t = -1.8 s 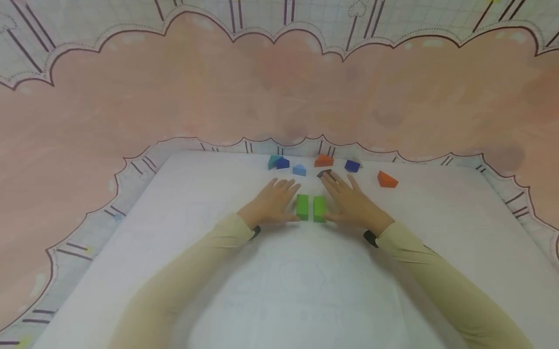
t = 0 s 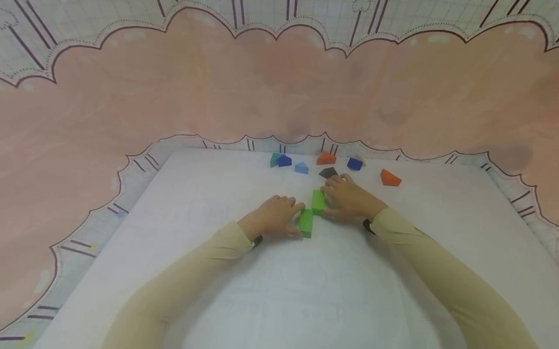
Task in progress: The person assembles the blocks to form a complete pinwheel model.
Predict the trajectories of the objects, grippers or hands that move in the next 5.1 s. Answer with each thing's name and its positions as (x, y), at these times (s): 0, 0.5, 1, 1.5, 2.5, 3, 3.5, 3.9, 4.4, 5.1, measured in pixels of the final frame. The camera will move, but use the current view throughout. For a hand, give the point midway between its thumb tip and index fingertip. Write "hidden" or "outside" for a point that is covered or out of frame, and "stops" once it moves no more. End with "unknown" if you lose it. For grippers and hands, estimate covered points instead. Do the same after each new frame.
right hand: (316, 201) (310, 199) (310, 200) (309, 200) (310, 205) (312, 206) (345, 166) (349, 165) (348, 169) (349, 172)

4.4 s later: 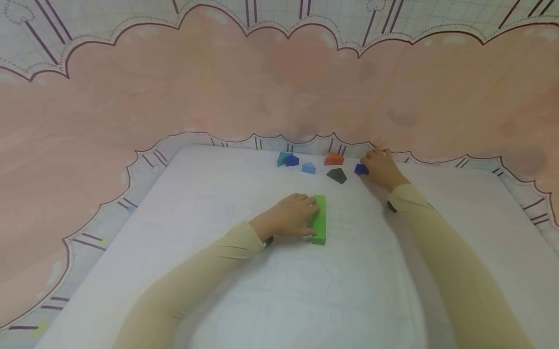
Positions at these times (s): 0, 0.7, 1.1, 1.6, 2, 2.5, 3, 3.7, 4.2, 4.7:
dark blue triangular block: (361, 170) (361, 175) (357, 181) (340, 189) (336, 191) (335, 191) (327, 192) (318, 191) stops
right hand: (356, 170) (357, 173) (354, 183) (337, 191) (335, 190) (332, 189) (322, 190) (314, 192) stops

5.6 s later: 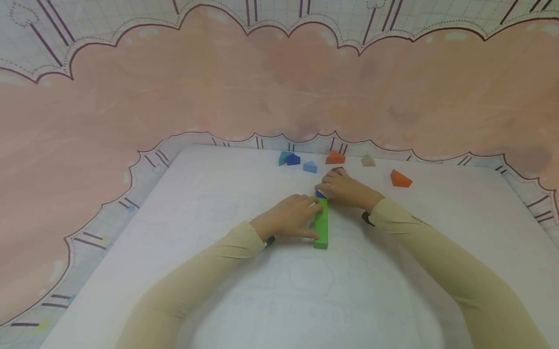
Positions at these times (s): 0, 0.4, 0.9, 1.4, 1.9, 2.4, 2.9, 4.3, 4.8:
orange triangular block: (400, 178) (400, 178) (399, 178) (399, 178) (389, 182) (369, 189) (344, 193) (328, 193) (328, 193)
right hand: (315, 195) (332, 186) (375, 179) (393, 178) (385, 185) (364, 192) (340, 195) (321, 197) (318, 197)

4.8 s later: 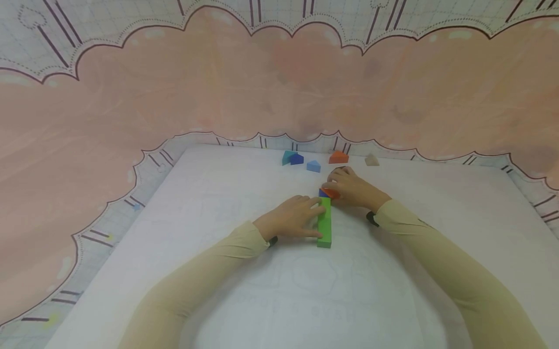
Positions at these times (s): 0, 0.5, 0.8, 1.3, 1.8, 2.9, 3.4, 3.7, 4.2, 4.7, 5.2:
right hand: (321, 196) (325, 197) (325, 196) (336, 180) (339, 174) (351, 169) (366, 164) (365, 163) (363, 167) (364, 169) (363, 164)

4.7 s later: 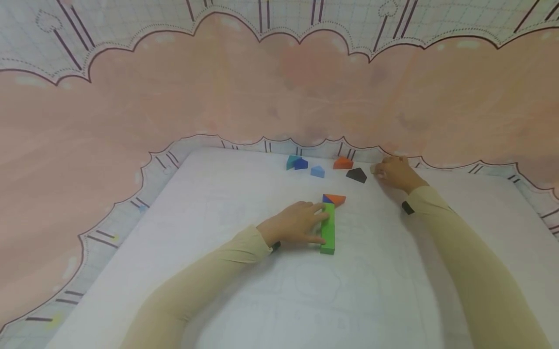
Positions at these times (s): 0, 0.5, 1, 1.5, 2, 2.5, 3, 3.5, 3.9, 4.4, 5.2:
beige triangular block: (375, 170) (375, 171) (377, 180) (374, 189) (370, 191) (355, 190) (348, 191) (348, 190) (339, 189) (330, 189) (330, 189)
right hand: (369, 175) (368, 170) (372, 178) (370, 190) (367, 191) (353, 190) (346, 191) (348, 189) (340, 187) (329, 191) (329, 190)

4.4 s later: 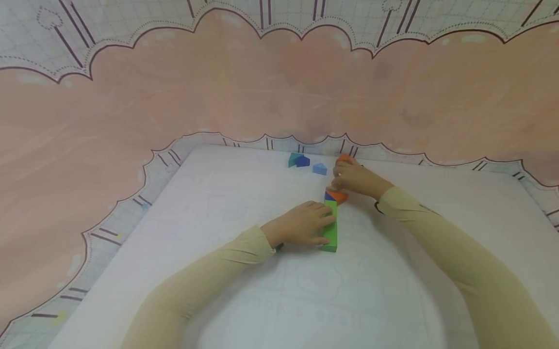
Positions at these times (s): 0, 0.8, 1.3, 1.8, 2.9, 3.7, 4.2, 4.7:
dark grey triangular block: hidden hidden hidden hidden (357, 171) (355, 177) (349, 178) (345, 180)
right hand: (331, 189) (331, 188) (330, 189) (329, 188) (357, 171) (350, 178) (345, 179) (339, 178)

